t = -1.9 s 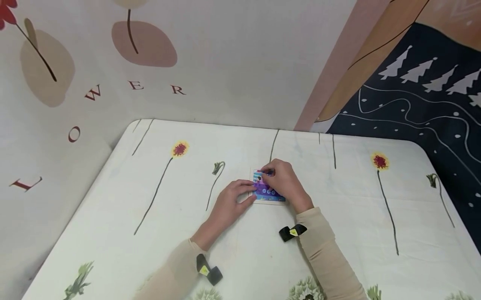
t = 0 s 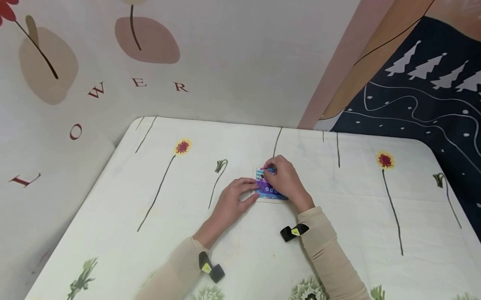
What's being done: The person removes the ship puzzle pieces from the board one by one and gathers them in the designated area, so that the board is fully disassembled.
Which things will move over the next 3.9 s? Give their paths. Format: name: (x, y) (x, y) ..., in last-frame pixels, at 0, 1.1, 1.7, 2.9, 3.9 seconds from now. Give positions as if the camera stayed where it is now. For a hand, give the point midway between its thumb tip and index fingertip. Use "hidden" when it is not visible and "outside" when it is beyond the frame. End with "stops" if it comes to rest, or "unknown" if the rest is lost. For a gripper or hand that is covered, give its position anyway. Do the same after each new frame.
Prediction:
blue striped corner puzzle piece: (260, 174) (260, 174) (260, 173) (296, 172) (306, 180)
right hand: (258, 171) (256, 170) (255, 169) (293, 167) (302, 176)

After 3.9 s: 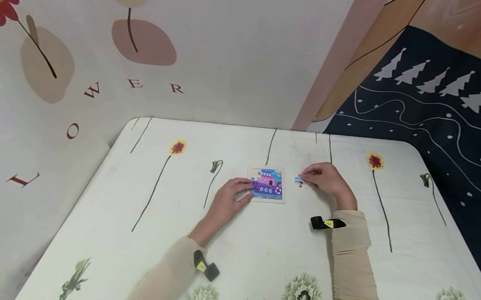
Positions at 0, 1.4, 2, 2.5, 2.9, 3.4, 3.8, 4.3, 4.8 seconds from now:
right hand: (296, 177) (260, 171) (253, 175) (253, 175) (254, 174) stops

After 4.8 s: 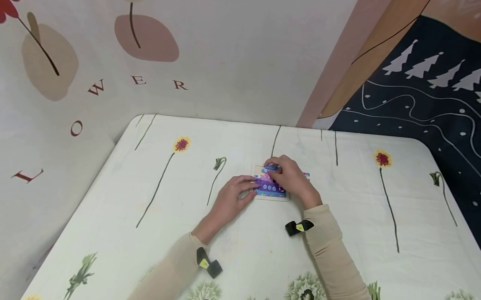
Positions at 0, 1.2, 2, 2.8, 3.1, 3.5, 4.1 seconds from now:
puzzle piece with ship cabin windows: (270, 168) (269, 171) (269, 170) (269, 169) (279, 165) (317, 175) (328, 180)
right hand: (260, 169) (265, 169) (266, 168) (265, 166) (275, 163) (314, 171) (325, 178)

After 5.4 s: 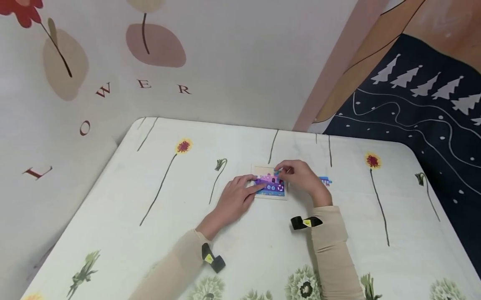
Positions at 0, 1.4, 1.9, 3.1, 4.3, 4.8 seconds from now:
blue sky corner puzzle piece: (279, 172) (277, 173) (277, 173) (277, 170) (345, 177) (345, 182)
right hand: (271, 174) (269, 176) (269, 174) (272, 171) (343, 174) (344, 180)

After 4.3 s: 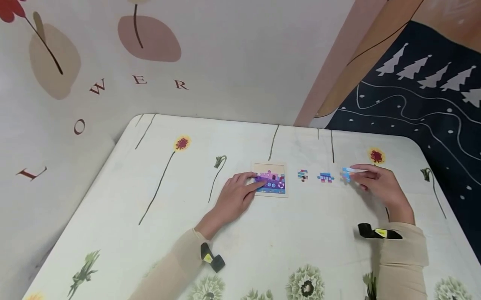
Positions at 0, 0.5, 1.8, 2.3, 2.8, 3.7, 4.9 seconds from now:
right hand: (346, 171) (347, 177) (274, 160) (253, 171) stops

